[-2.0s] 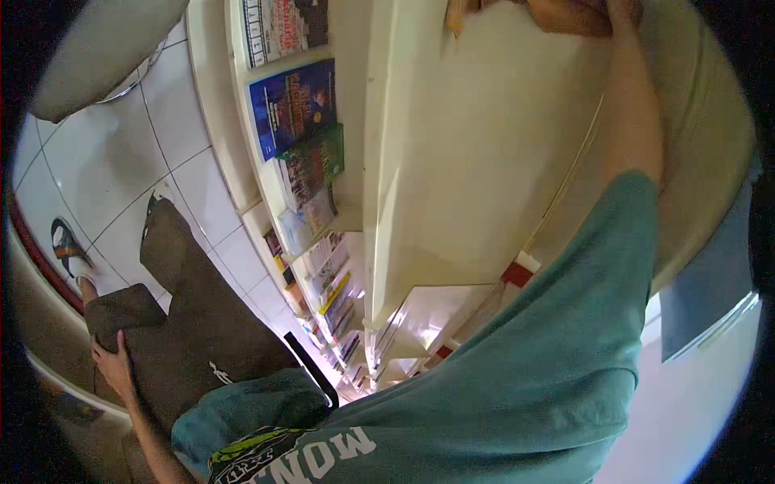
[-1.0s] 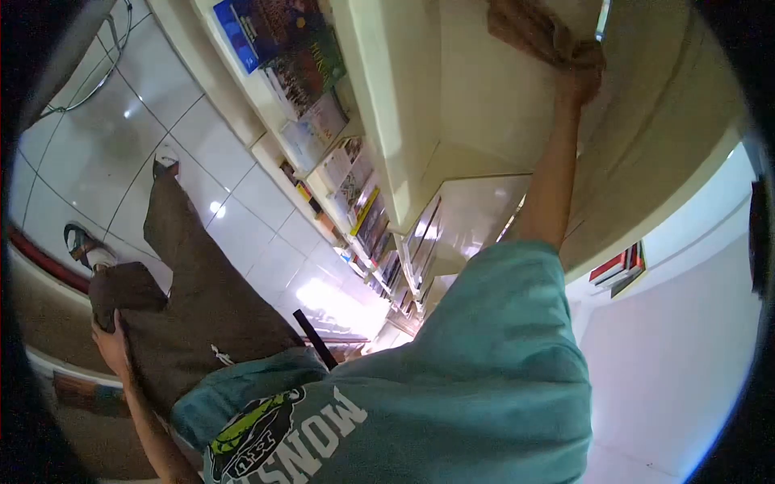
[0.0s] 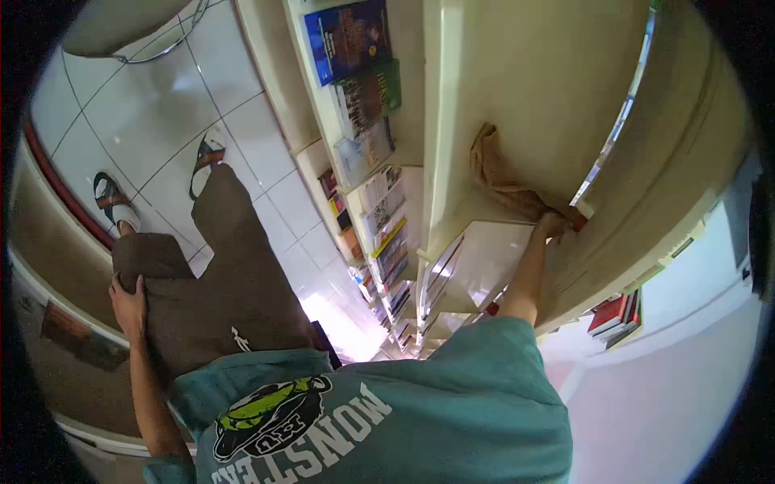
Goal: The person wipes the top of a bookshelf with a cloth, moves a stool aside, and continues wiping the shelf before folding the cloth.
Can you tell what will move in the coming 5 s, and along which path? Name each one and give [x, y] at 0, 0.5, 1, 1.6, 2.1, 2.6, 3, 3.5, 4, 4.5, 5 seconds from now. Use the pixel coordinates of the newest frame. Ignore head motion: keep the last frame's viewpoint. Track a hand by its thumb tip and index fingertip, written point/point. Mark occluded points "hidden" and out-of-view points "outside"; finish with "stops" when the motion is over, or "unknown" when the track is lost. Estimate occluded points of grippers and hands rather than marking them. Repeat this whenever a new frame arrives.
orange-brown cleaning cloth: [515, 188] [549, 151] outside outside outside outside [596, 34] [539, 150] [502, 188] [508, 187] [507, 183]
left hand: [136, 277]/[115, 273] [135, 268]/[114, 263] [140, 262]/[119, 259] [146, 257]/[124, 257] [156, 264]/[131, 264] [150, 267]/[124, 270] [143, 269]/[117, 269] [139, 265]/[112, 262] [137, 266]/[112, 260] [140, 272]/[112, 264] [144, 267]/[115, 263]
right hand: [554, 207]/[557, 215] [610, 120]/[611, 133] unknown

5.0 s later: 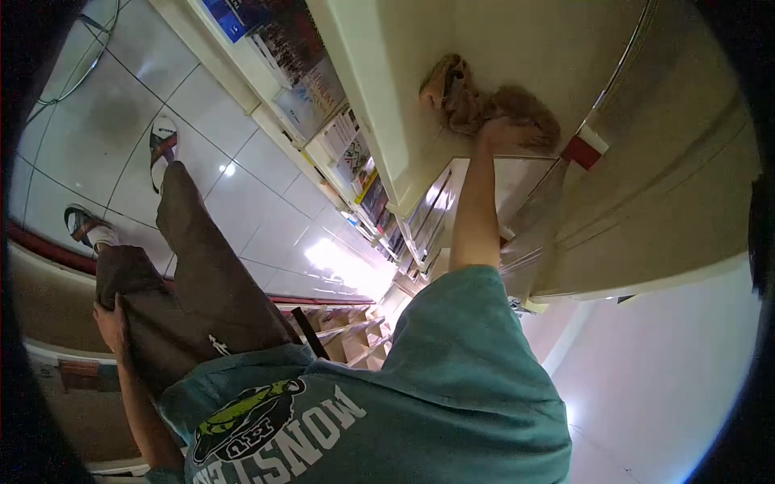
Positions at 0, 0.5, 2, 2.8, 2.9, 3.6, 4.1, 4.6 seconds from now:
orange-brown cleaning cloth: [494, 109] [512, 100] [557, 76] hidden hidden hidden hidden hidden
left hand: [118, 294]/[95, 298] [119, 295]/[96, 296] [104, 285]/[92, 297] [107, 279]/[96, 288] [106, 278]/[96, 287] [102, 271]/[94, 284] [115, 277]/[104, 287] [111, 279]/[99, 291]
right hand: [519, 117]/[537, 138] [560, 86]/[579, 101] [610, 54]/[639, 78] unknown

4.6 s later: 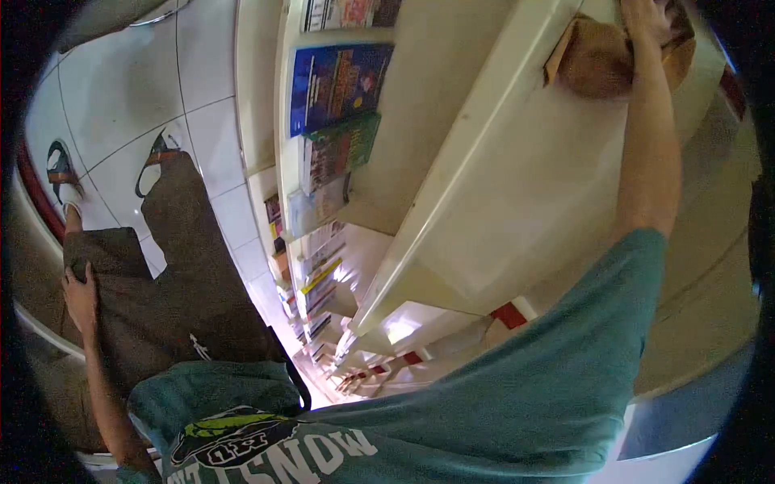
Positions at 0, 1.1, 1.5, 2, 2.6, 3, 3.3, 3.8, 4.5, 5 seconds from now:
orange-brown cleaning cloth: [615, 54] [483, 228] [447, 266] [461, 279] [455, 255] [481, 225] [542, 163] [599, 80] [625, 35] [583, 67]
left hand: [85, 266]/[66, 265] [81, 269]/[62, 264] [79, 268]/[61, 260] [70, 259]/[54, 248] [75, 260]/[58, 255] [72, 259]/[56, 252] [74, 263]/[58, 256] [81, 264]/[65, 262] [90, 272]/[72, 268] [85, 274]/[68, 268]
right hand: outside [493, 196]/[508, 182] [449, 257]/[458, 241] [470, 269]/[491, 272] [454, 228]/[484, 241] [479, 186]/[519, 193] [545, 101]/[585, 103] outside unknown

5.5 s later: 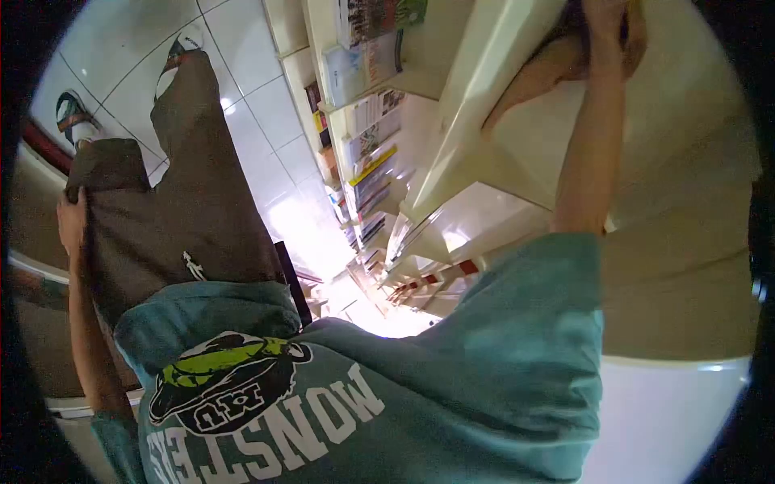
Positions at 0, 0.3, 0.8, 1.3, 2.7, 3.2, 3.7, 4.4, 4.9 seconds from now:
orange-brown cleaning cloth: [579, 51] [510, 124] [502, 156] [491, 147] [545, 100] hidden hidden [514, 144] [535, 158]
left hand: [80, 188]/[65, 192] [77, 188]/[64, 189] [71, 180]/[57, 177] [71, 187]/[56, 183] [56, 180]/[44, 169] unknown
right hand: outside [528, 71]/[545, 52] [497, 127]/[515, 121] [522, 132]/[532, 132] [584, 81]/[587, 86] unknown

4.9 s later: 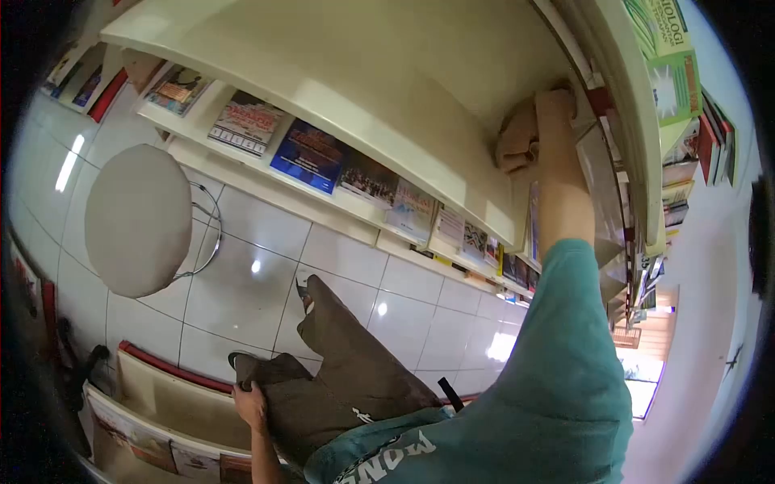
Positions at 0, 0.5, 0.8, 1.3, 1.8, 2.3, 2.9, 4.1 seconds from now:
orange-brown cleaning cloth: [530, 127] outside outside outside [491, 136] [427, 91] [504, 149] [406, 100]
left hand: [251, 385]/[238, 385] [244, 381]/[231, 383] [248, 384]/[238, 387] [263, 386]/[251, 390] [270, 402]/[254, 402] [279, 409]/[264, 406] [284, 413]/[269, 412] [301, 414]/[281, 416]
right hand: [538, 92]/[557, 96] outside outside outside [473, 123]/[480, 119] [374, 70]/[376, 67] [477, 139]/[480, 129] [375, 112]/[383, 100]

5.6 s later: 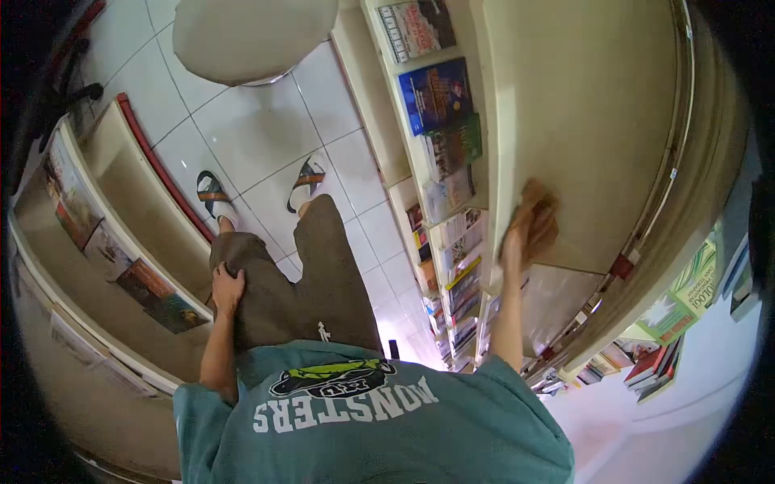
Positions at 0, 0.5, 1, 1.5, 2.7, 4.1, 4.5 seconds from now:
orange-brown cleaning cloth: [533, 221] [529, 183] [532, 133] [535, 113] outside [524, 4] [523, 3]
left hand: [240, 272]/[221, 263] [239, 272]/[221, 261] [220, 143]/[171, 138] [267, 52]/[223, 6] [271, 49]/[222, 7] outside outside
right hand: [524, 204]/[535, 196] [510, 178]/[521, 165] [517, 128]/[531, 113] [520, 108]/[541, 97] outside outside outside

